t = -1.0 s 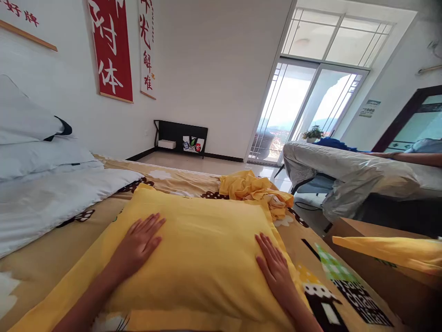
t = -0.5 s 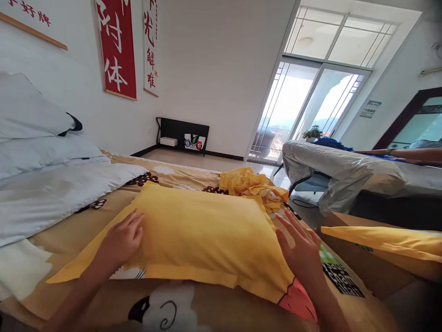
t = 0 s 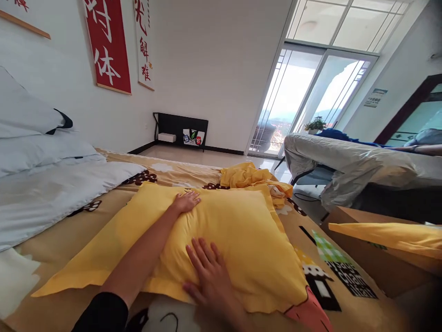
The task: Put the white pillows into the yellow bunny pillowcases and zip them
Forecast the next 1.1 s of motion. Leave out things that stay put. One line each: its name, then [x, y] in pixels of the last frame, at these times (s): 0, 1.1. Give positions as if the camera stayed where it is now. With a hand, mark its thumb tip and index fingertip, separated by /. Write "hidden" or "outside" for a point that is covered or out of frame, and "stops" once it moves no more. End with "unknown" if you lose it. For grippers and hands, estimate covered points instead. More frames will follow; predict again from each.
left hand: [199, 202]/[199, 198] [134, 217]/[135, 202]
right hand: [184, 288]/[185, 251] [274, 227]/[270, 215]

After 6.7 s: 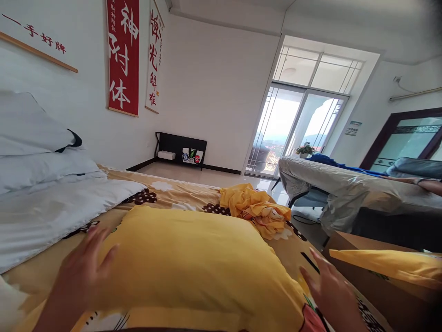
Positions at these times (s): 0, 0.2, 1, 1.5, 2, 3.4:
left hand: [116, 242]/[112, 220] [177, 218]/[177, 204] [179, 236]/[178, 223] unknown
right hand: [301, 268]/[306, 252] [242, 237]/[246, 222] [310, 304]/[305, 283] unknown

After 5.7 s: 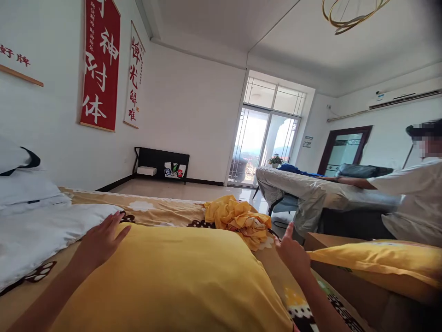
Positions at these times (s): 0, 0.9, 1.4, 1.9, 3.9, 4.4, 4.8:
pillow in yellow pillowcase: [173, 279] [173, 279] [178, 293] [184, 273] [184, 273] [178, 284] [175, 290]

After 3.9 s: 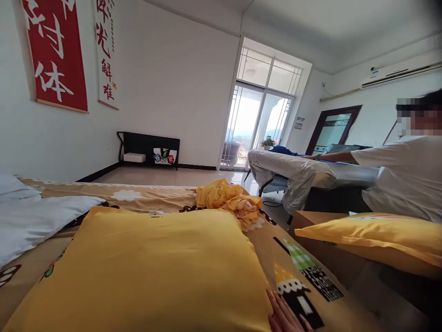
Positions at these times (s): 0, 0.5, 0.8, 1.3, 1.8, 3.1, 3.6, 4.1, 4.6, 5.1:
pillow in yellow pillowcase: [155, 269] [155, 284] [155, 291] [155, 287] [155, 287] hidden [160, 254] [156, 240] [165, 263] [162, 277]

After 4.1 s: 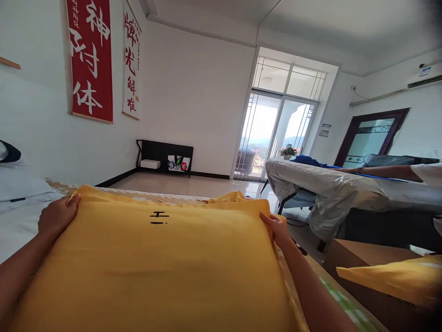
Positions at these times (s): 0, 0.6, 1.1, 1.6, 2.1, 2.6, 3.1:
pillow in yellow pillowcase: [162, 266] [172, 291] [167, 312] [167, 313] outside stops
left hand: [74, 196]/[71, 203] [141, 241]/[141, 238] outside/[20, 325] outside [188, 284]/[184, 261] outside [91, 298]/[103, 275]
right hand: [258, 215]/[257, 216] [216, 241]/[215, 239] outside/[282, 318] outside [184, 252]/[181, 242] [234, 255]/[233, 243] unknown

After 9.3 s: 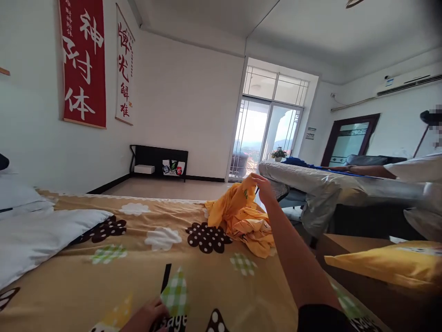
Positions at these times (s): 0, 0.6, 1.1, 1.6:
empty yellow pillowcase: [231, 201] [226, 262] [216, 247] [205, 239]
right hand: [250, 174]/[249, 170] [270, 158]/[255, 135] [341, 146]/[332, 110] [309, 142]/[315, 94]

